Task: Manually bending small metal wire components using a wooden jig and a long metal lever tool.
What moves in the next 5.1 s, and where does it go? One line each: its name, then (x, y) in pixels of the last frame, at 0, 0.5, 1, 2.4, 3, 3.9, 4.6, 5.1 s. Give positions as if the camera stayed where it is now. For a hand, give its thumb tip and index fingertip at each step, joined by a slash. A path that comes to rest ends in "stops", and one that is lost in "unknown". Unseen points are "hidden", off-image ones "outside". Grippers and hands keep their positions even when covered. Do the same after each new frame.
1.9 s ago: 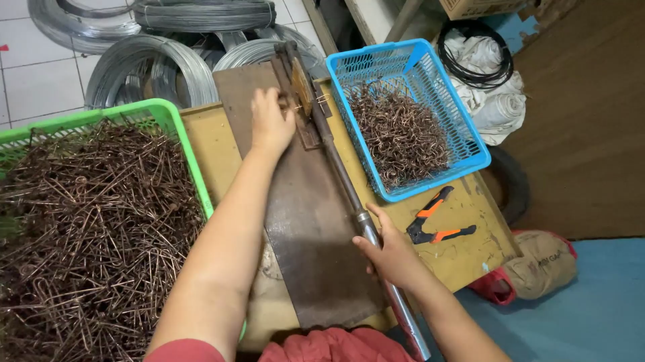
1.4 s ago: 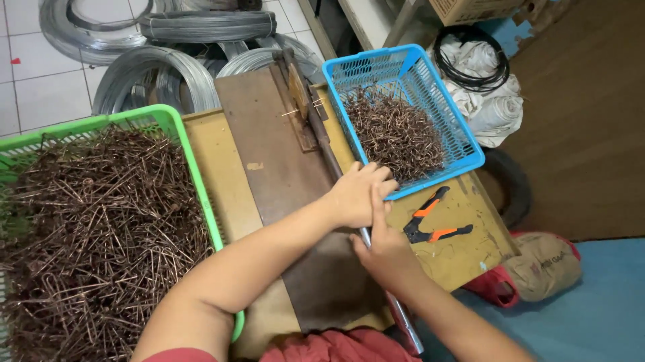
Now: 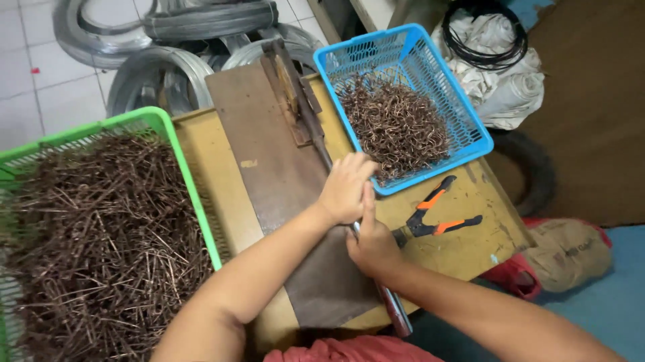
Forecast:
long metal lever: (346, 201) (351, 210) (365, 185) (348, 214) (349, 214) (347, 214) (349, 215) (344, 211)
small copper wire piece: (288, 108) (290, 109) (299, 150) (313, 144) (319, 144) (319, 154) (327, 159) hidden
left hand: (371, 190)/(377, 171) (287, 112)/(287, 109) (294, 150)/(301, 149) (313, 144)/(325, 129) (316, 141)/(323, 127) (327, 171)/(333, 150) (334, 168)/(336, 160) (393, 89)/(373, 73)
right hand: (346, 232)/(366, 191) (343, 235)/(356, 191) (365, 210)/(375, 153) (341, 239)/(348, 199) (345, 238)/(349, 203) (344, 238)/(346, 205) stops

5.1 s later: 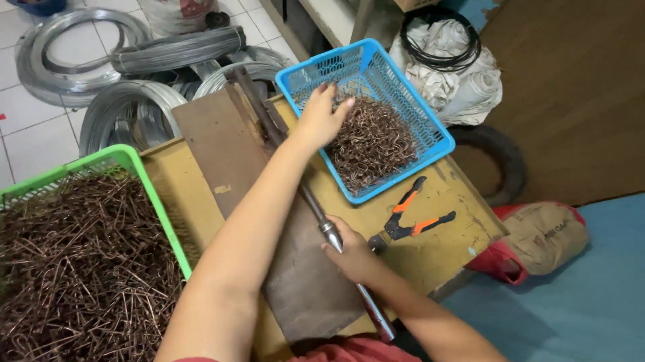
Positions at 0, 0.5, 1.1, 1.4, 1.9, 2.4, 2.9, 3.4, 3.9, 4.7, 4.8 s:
long metal lever: (324, 223) (321, 227) (324, 229) (326, 228) (326, 227) (321, 228) (331, 205) (330, 209) (331, 207) (326, 218) (326, 217)
small copper wire piece: hidden hidden hidden hidden (150, 254) (200, 205) (242, 140) (246, 129) (249, 127) (264, 120) (265, 120)
left hand: (355, 100)/(334, 86) (249, 244)/(238, 222) (164, 264)/(161, 243) (155, 247)/(156, 244) (147, 257)/(141, 255) (208, 203)/(204, 204) (240, 140)/(234, 144) (243, 128)/(239, 128) (245, 132)/(241, 133) (256, 124)/(251, 126) (256, 124)/(251, 126)
right hand: (323, 250)/(324, 220) (319, 248)/(324, 212) (322, 250)/(324, 215) (325, 249)/(327, 216) (324, 249)/(326, 216) (322, 250)/(326, 207) (335, 232)/(338, 179) (334, 234)/(336, 187) (333, 234)/(336, 184) (326, 242)/(335, 196) (326, 243)/(334, 195)

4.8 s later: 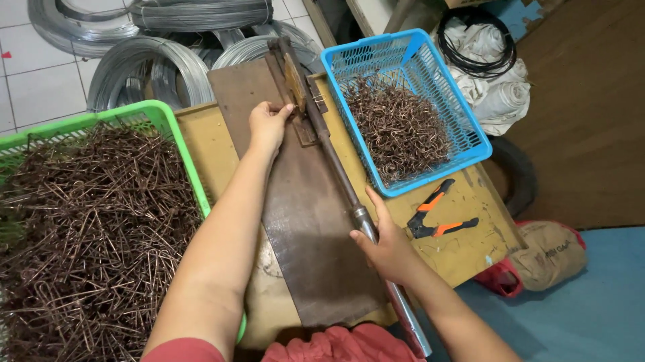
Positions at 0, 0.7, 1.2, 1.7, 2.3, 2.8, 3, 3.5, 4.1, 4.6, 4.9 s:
long metal lever: (359, 211) (360, 213) (357, 207) (355, 202) (354, 204) (359, 212) (360, 213) (370, 206) (384, 185) (385, 183) (380, 194)
small copper wire piece: (304, 103) (304, 104) (306, 104) (306, 104) (306, 104) (297, 98) (299, 103) (298, 106) (303, 112) (304, 122) (324, 141)
left hand: (289, 105)/(282, 107) (294, 106)/(269, 96) (394, 192)/(390, 179) (396, 195)/(395, 175) (385, 184)/(392, 164) (290, 100)/(278, 89) (294, 105)/(292, 105) (293, 109)/(290, 107) (297, 117)/(296, 114) (300, 126)/(299, 121) (308, 142)/(307, 142)
right hand: (357, 237)/(369, 189) (355, 238)/(369, 190) (359, 241)/(375, 187) (362, 238)/(365, 187) (358, 233)/(360, 191) (355, 232)/(368, 185) (356, 234)/(371, 189) (364, 228)/(378, 180) (384, 211)/(394, 159) (385, 209)/(394, 154) (377, 225)/(389, 169)

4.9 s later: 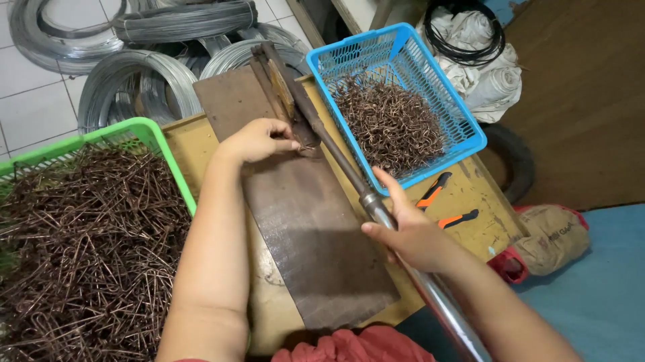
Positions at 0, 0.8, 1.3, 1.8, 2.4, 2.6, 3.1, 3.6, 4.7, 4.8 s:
long metal lever: (369, 198) (351, 221) (349, 221) (349, 221) (350, 222) (346, 221) stops
small copper wire piece: (306, 149) (311, 156) (310, 162) (315, 182) (314, 182) (320, 185) hidden hidden hidden hidden
left hand: (294, 148)/(292, 148) (313, 149)/(317, 139) (313, 160)/(318, 137) (311, 181)/(321, 160) (311, 185)/(321, 165) (318, 193)/(322, 183) (380, 166)/(376, 123) (219, 210)/(209, 186) (165, 210)/(153, 195) (166, 208)/(158, 197)
right hand: (367, 230)/(376, 171) (348, 243)/(356, 200) (346, 245)/(351, 202) (347, 244)/(351, 202) (346, 245)/(349, 204) (343, 245)/(346, 205) (339, 243)/(341, 206) stops

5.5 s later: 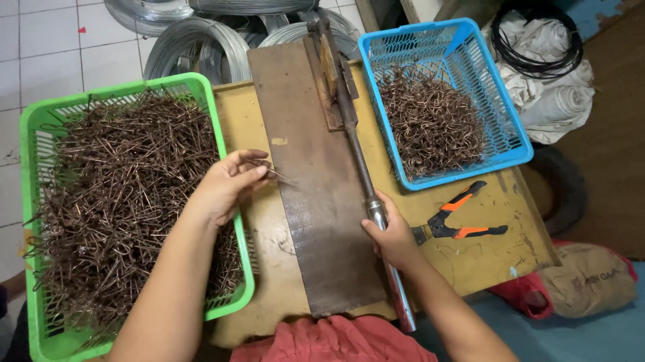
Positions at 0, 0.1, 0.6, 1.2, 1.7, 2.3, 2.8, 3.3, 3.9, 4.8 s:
long metal lever: (373, 203) (373, 202) (399, 177) (402, 176) (399, 184) (397, 188) (391, 195) (394, 192) (392, 190) (385, 198)
small copper wire piece: (278, 175) (287, 174) (307, 104) (319, 93) (332, 92) (337, 90) (337, 89) (337, 89) (337, 88) (353, 81)
left hand: (262, 169)/(262, 151) (265, 163)/(271, 154) (292, 107)/(287, 99) (297, 99)/(294, 94) (313, 96)/(310, 92) (321, 95)/(313, 96) (326, 92)/(315, 94) (326, 96)/(320, 95) (326, 94)/(321, 92) (323, 79)/(319, 66)
right hand: (364, 223)/(372, 192) (365, 222)/(373, 192) (396, 200)/(409, 150) (397, 205)/(406, 154) (391, 212)/(403, 163) (392, 215)/(403, 167) (386, 222)/(401, 175) (389, 219)/(405, 171) (388, 216)/(401, 167) (380, 221)/(403, 173)

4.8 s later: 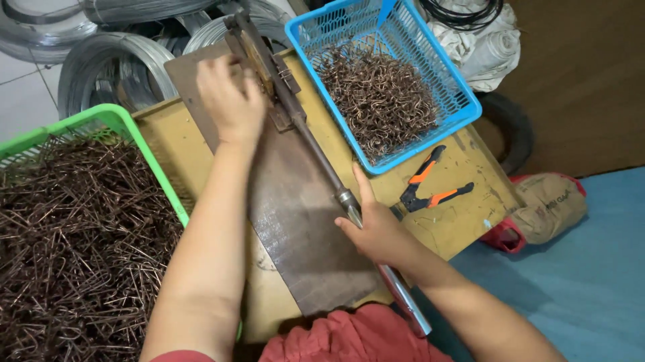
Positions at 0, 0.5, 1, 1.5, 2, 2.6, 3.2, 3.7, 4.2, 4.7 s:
long metal lever: (344, 196) (338, 190) (334, 189) (335, 188) (336, 192) (344, 199) (343, 197) (361, 166) (360, 167) (356, 195)
small copper wire piece: (272, 79) (272, 79) (272, 79) (272, 79) (272, 79) (272, 79) (259, 81) (262, 86) (261, 98) (280, 129)
left hand: (245, 74)/(235, 61) (380, 170)/(381, 151) (377, 171)/(377, 145) (377, 169)/(377, 136) (376, 169)/(375, 138) (268, 95)/(239, 51) (252, 86)/(251, 85) (257, 92)/(256, 91) (261, 106)/(258, 101) (283, 116)/(280, 125)
right hand: (344, 223)/(358, 165) (342, 225)/(349, 187) (339, 219)/(337, 177) (345, 221)/(338, 181) (342, 217)/(338, 175) (341, 217)/(349, 167) (339, 220)/(349, 174) (360, 199)/(367, 133) (362, 196)/(368, 132) (349, 224)/(360, 164)

